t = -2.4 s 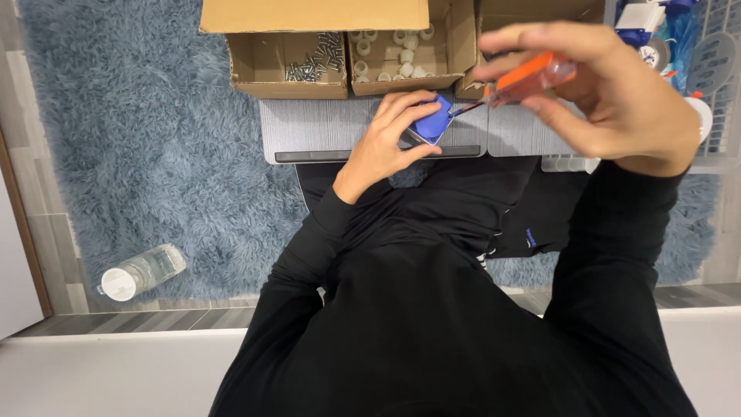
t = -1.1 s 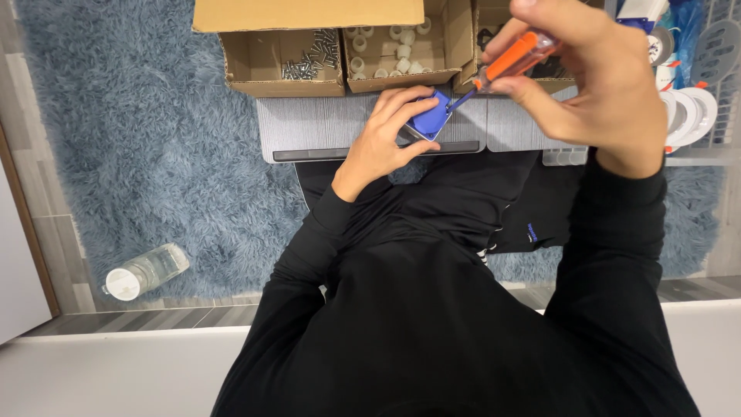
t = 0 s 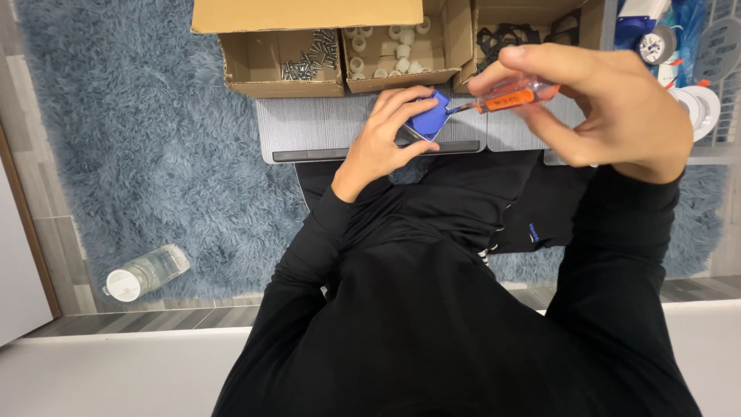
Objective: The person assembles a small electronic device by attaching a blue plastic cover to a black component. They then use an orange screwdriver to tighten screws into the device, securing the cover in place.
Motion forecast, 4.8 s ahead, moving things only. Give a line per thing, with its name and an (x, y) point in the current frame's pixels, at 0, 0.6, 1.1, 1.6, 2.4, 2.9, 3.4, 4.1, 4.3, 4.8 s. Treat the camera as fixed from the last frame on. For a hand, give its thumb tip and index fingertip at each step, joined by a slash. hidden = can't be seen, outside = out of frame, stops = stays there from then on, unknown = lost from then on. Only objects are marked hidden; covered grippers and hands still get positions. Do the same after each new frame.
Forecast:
orange screwdriver: (507, 97) (498, 80) (503, 93) (490, 83) (551, 52) (405, 70) (348, 60) (462, 85) (459, 96) (459, 113)
left hand: (440, 146)/(435, 101) (440, 147)/(435, 101) (440, 148)/(435, 102) (441, 147)/(432, 100) (437, 145)/(428, 100) (435, 143)/(427, 101) (434, 145)/(415, 96) (377, 125)/(375, 103) (340, 114)/(337, 95) (321, 87)/(305, 62)
right hand: (529, 95)/(504, 56) (470, 81)/(503, 35) (485, 112)/(507, 54) (497, 89)/(501, 38) (536, 46)/(562, 16) (413, 80)/(442, 61) (349, 72)/(359, 49) (493, 91)/(522, 87) (483, 108)/(517, 105) (486, 125)/(518, 118)

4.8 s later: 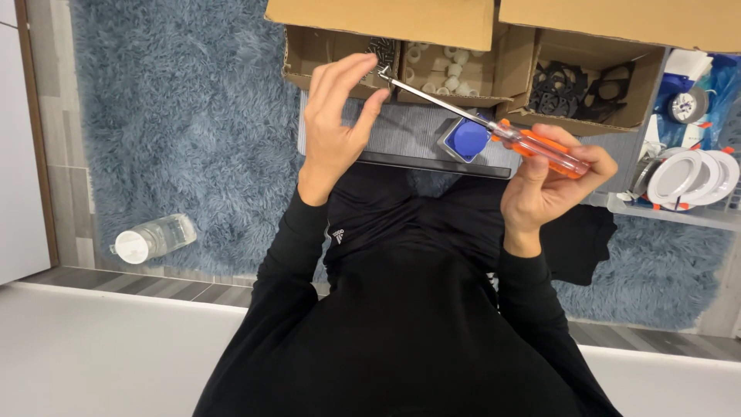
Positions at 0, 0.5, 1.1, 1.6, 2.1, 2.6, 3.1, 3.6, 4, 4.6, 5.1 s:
orange screwdriver: (515, 139) (540, 155) (561, 164) (639, 156) (654, 140) (634, 123) (606, 121) (599, 111) (611, 118) (615, 117) (606, 110)
small silver screw: (383, 73) (395, 104) (417, 127) (465, 163) (514, 154) (522, 150) (524, 147) (512, 145) (522, 146) (523, 148) (514, 145)
left hand: (383, 90)/(374, 63) (401, 108)/(406, 97) (418, 131)/(425, 124) (463, 172)/(478, 147) (464, 153)/(494, 143) (481, 169)/(482, 124) stops
right hand: (541, 156)/(573, 155) (582, 177)/(610, 172) (609, 178)/(640, 170) (679, 155)/outside (661, 138)/outside (629, 119)/(709, 84) (591, 129)/(661, 75) (538, 114)/(637, 63) (590, 130)/(644, 62) (595, 139)/(658, 69) (557, 102)/(645, 68)

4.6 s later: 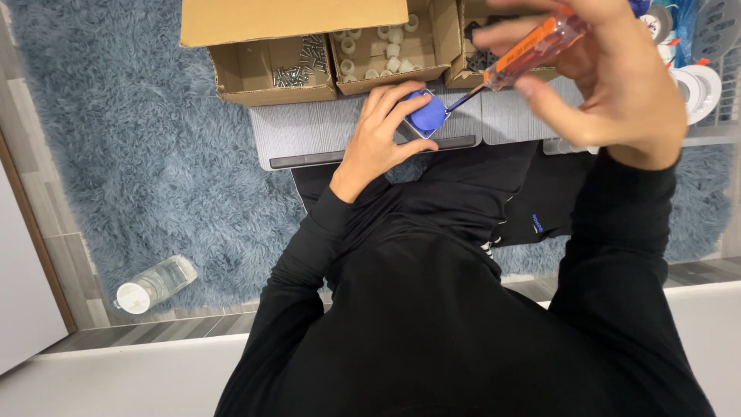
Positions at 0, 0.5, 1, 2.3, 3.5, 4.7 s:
orange screwdriver: (523, 58) (526, 53) (516, 61) (520, 68) (510, 72) (500, 61)
right hand: (517, 85)/outside (479, 57)/(549, 0) (506, 85)/(523, 8) (462, 91)/(534, 15) (502, 89)/(511, 16) (476, 43)/(515, 13)

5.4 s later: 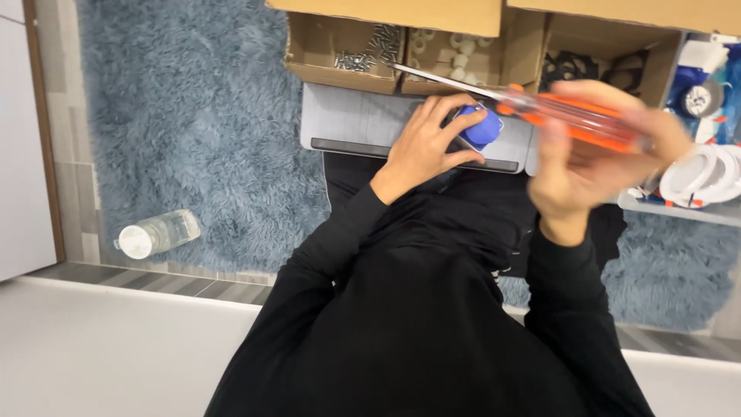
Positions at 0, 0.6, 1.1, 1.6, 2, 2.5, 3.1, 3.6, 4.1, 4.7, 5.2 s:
orange screwdriver: (544, 110) (432, 65) (517, 103) (550, 134) (560, 143) (558, 162) (581, 169) (645, 161) (642, 122) (604, 97) (607, 99)
small silver screw: hidden hidden (383, 51) (400, 94) (409, 108) (414, 147) (429, 164) (507, 161) (522, 130) (514, 131) hidden
left hand: (483, 159)/(483, 115) (471, 140)/(462, 111) (473, 149)/(465, 111) (399, 107)/(403, 84) (406, 114)/(412, 104) (410, 149)/(417, 144) (428, 169)/(434, 158) (462, 153)/(488, 126) (488, 153)/(489, 113) (489, 166)/(486, 115) (488, 166)/(486, 116)
right hand: (557, 110)/(628, 111) (427, 72)/(440, 50) (536, 107)/(576, 103) (587, 145)/(623, 142) (599, 153)/(636, 148) (583, 166)/(634, 154) (592, 173)/(666, 152) (658, 163)/outside (642, 125)/(734, 90) (569, 102)/(607, 89) (538, 102)/(630, 87)

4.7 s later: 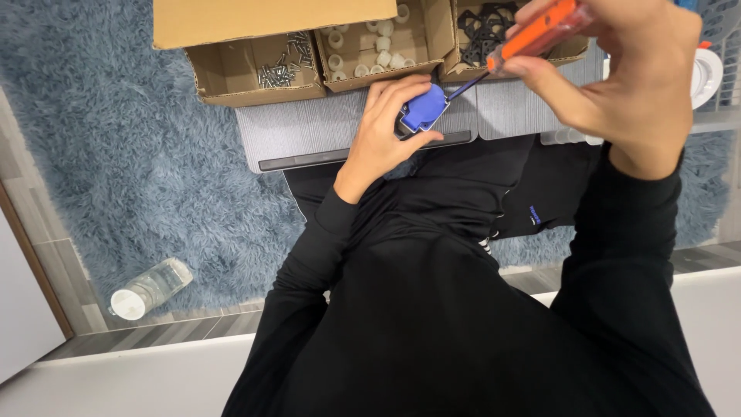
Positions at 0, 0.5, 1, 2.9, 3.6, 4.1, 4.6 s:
orange screwdriver: (527, 41) (534, 40) (524, 42) (524, 49) (523, 53) (517, 55) (523, 58)
right hand: (493, 55)/(528, 31) (465, 63)/(555, 21) (497, 62)/(520, 36) (521, 71)/outside (455, 72)/outside (494, 69)/(504, 21) (453, 97)/outside

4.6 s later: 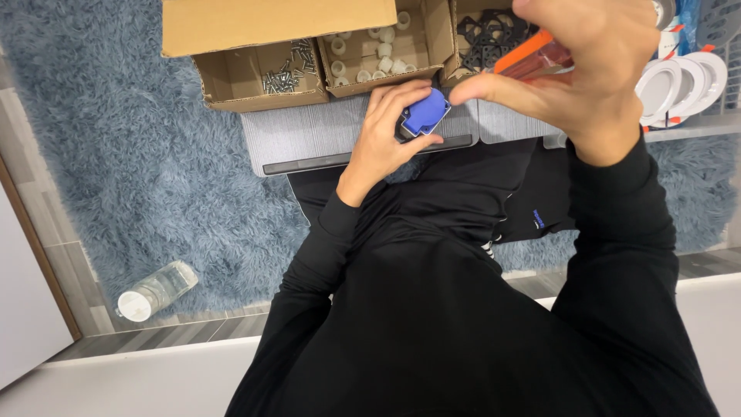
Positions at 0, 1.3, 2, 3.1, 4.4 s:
orange screwdriver: (521, 60) (513, 63) (509, 63) (489, 70) (370, 83)
device with blue cover: (425, 114) (424, 112) (424, 112) (421, 111) (403, 119)
left hand: (445, 140)/(429, 91) (444, 140)/(428, 91) (444, 139)/(428, 92) (441, 139)/(427, 89) (429, 140)/(407, 99)
right hand: (453, 99)/(523, 3) (485, 84)/(507, 11) (492, 89)/(509, 10) (537, 74)/(583, 61) (394, 91)/(416, 68)

